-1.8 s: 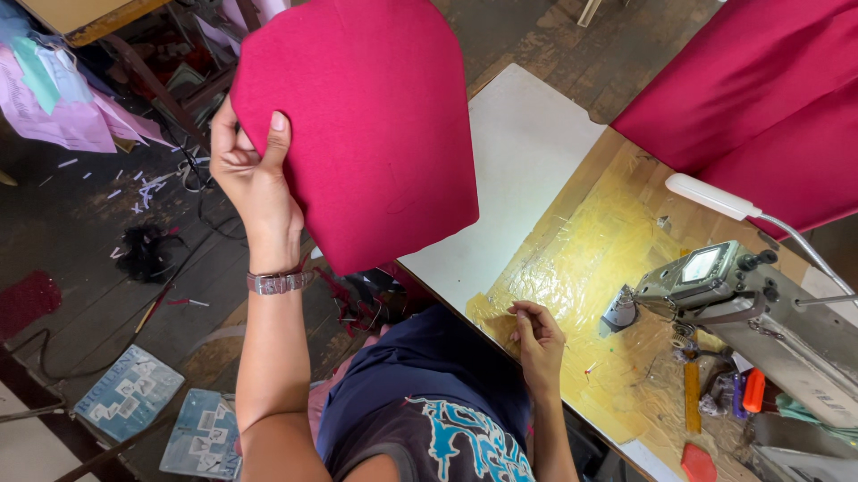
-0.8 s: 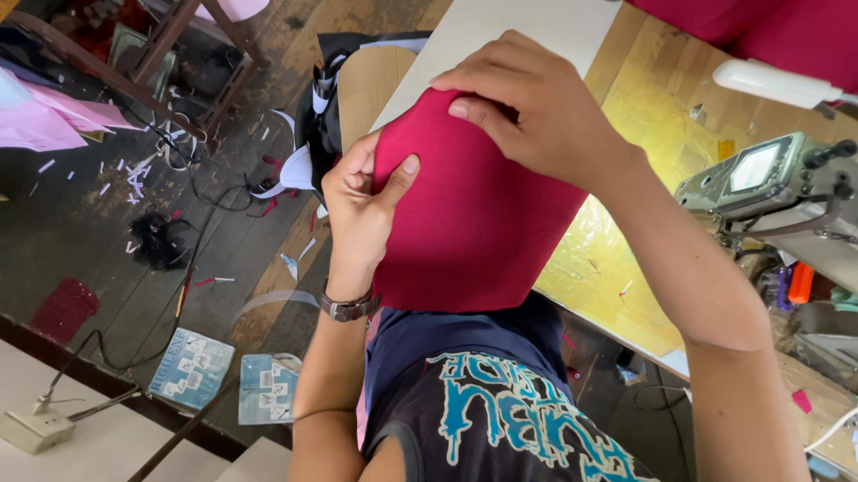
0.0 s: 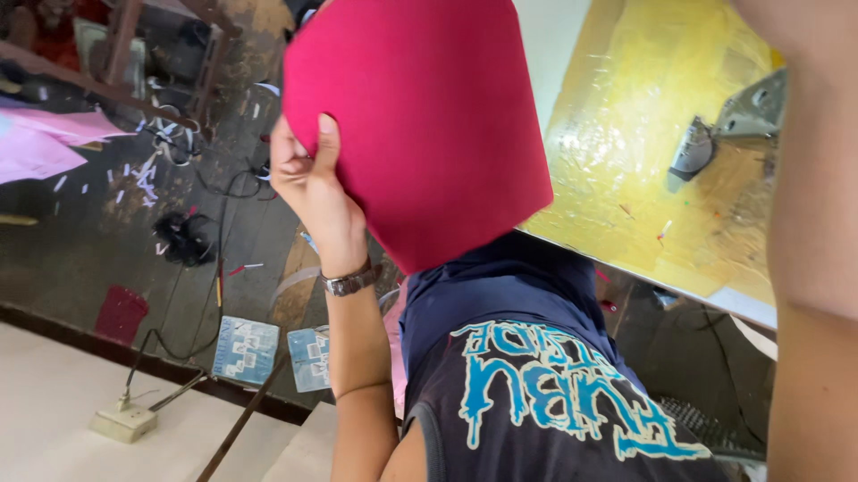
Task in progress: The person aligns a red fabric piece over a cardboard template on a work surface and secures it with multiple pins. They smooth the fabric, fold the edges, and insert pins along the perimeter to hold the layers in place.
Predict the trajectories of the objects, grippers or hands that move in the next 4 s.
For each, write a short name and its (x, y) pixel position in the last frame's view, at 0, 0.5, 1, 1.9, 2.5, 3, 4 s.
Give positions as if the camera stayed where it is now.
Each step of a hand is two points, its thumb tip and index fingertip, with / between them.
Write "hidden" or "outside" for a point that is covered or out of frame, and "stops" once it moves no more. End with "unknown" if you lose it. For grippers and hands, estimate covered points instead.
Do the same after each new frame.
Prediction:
red fabric pinned around cardboard template: (418, 120) (263, 34) outside outside (458, 109) (477, 126) (478, 122)
left hand: (327, 119)/(303, 102) (100, 26)/outside outside outside (525, 160)/(543, 143) (550, 193)/(566, 170) (546, 166)/(562, 152)

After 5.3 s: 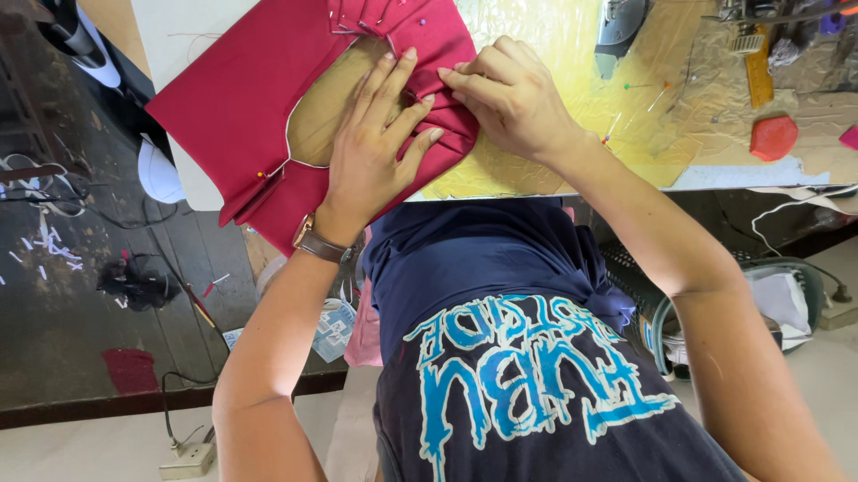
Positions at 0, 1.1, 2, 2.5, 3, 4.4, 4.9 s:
red fabric pinned around cardboard template: (319, 114) (319, 114) (319, 114) (319, 114) (319, 114) (334, 118) (343, 97)
left hand: (440, 126)/(433, 105) (436, 128)/(423, 89) (438, 129)/(417, 80) (436, 129)/(418, 85) stops
right hand: (455, 82)/(442, 75) (436, 64)/(419, 50) (437, 60)/(425, 68) (426, 92)/(430, 82) (442, 94)/(430, 77) (469, 86)/(464, 82) (513, 153)/(501, 144)

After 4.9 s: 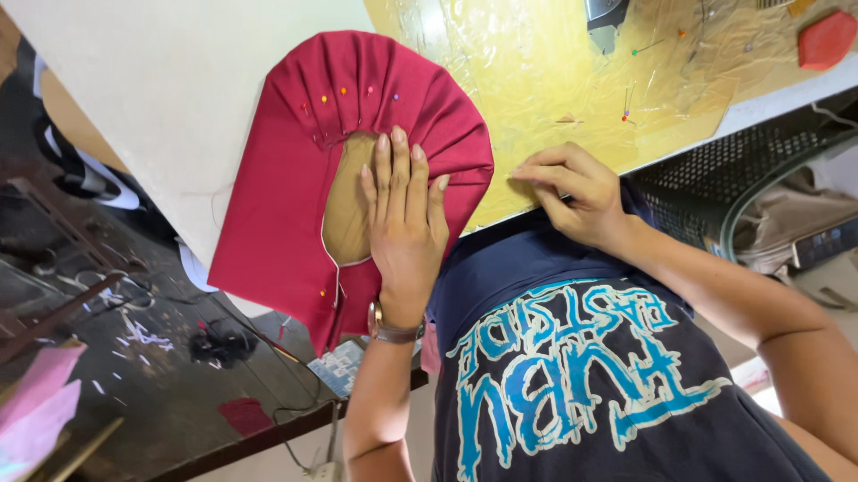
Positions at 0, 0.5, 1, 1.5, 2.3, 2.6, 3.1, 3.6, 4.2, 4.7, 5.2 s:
left hand: (446, 177)/(419, 147) (445, 177)/(421, 147) (444, 180)/(421, 151) (442, 181)/(423, 153) (449, 176)/(396, 160) (449, 172)/(406, 132) (438, 181)/(407, 144) (410, 190)/(393, 167) (432, 184)/(401, 162) (416, 155)/(398, 146) (415, 151)/(397, 142)
right hand: (530, 174)/(515, 172) (489, 93)/(470, 78) (465, 108)/(448, 96) (452, 140)/(429, 111) (446, 150)/(421, 125) (448, 146)/(418, 118) (448, 142)/(420, 116) (448, 142)/(420, 120) (454, 155)/(421, 128) (448, 166)/(424, 135) (448, 166)/(425, 136)

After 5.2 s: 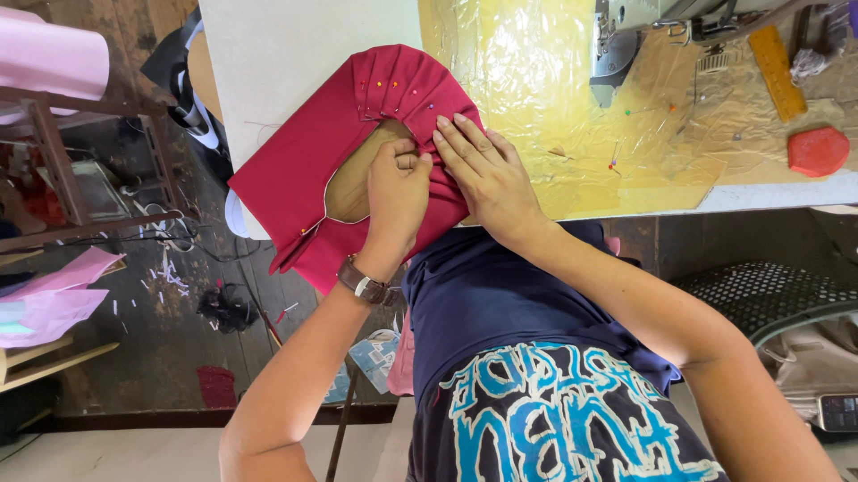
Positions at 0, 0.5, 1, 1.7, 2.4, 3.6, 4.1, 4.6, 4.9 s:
left hand: (427, 153)/(417, 145) (424, 154)/(409, 147) (428, 155)/(417, 145) (408, 145)/(419, 118) (440, 170)/(427, 134) (435, 160)/(436, 151) (430, 162)/(431, 158) stops
right hand: (445, 167)/(431, 135) (446, 181)/(435, 148) (448, 179)/(437, 149) (445, 179)/(435, 148) (448, 170)/(437, 142) (672, 115)/(685, 104) (693, 119)/(696, 116) (445, 126)/(458, 126) (447, 135)/(455, 129)

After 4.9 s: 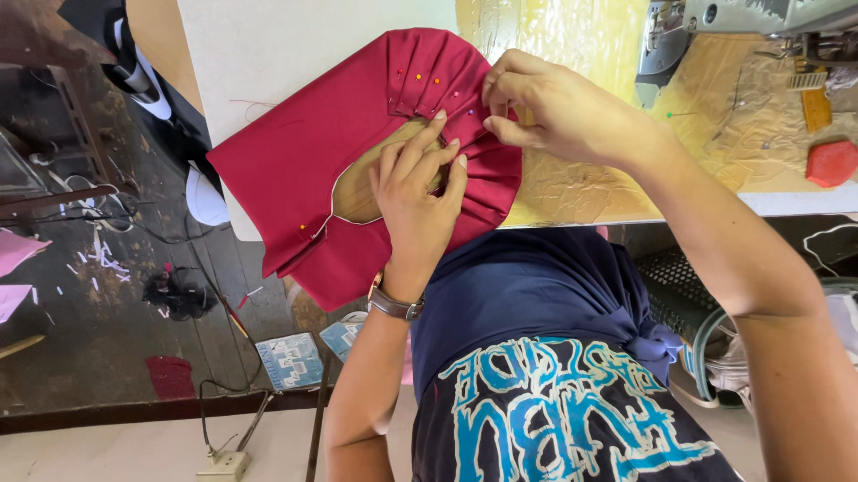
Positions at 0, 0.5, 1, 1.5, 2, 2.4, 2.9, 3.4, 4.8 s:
ball-head sewing pin: (484, 114) (479, 114) (478, 114) (480, 115) (481, 116) (480, 119) (481, 122) (484, 128) (483, 138)
left hand: (458, 156)/(460, 154) (459, 158)/(445, 151) (458, 161)/(438, 157) (459, 158)/(434, 140) (456, 161)/(439, 144) (464, 162)/(439, 132) (457, 139)/(444, 135) (457, 142)/(438, 127) (458, 141)/(435, 120)

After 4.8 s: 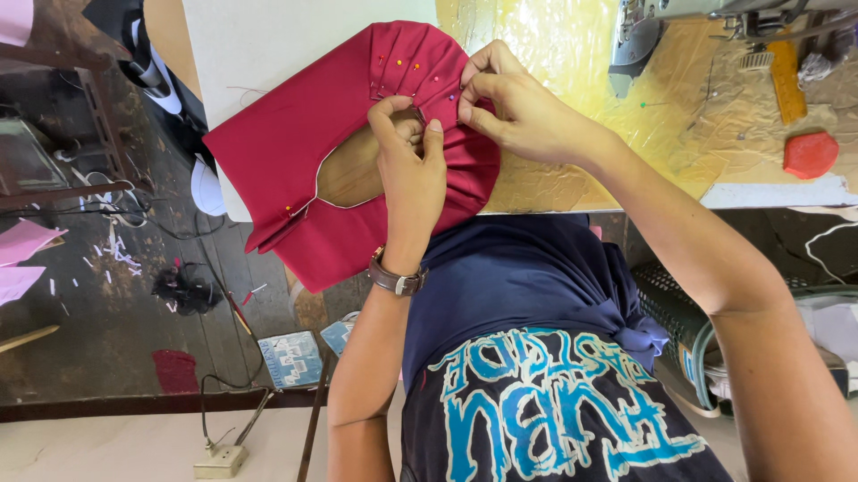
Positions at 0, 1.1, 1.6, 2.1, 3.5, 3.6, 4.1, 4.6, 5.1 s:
left hand: (433, 126)/(411, 106) (433, 126)/(417, 109) (431, 130)/(416, 114) (432, 132)/(419, 115) (436, 126)/(420, 113) (435, 126)/(419, 111) (434, 131)/(421, 105) (432, 128)/(410, 121) (434, 129)/(409, 124)

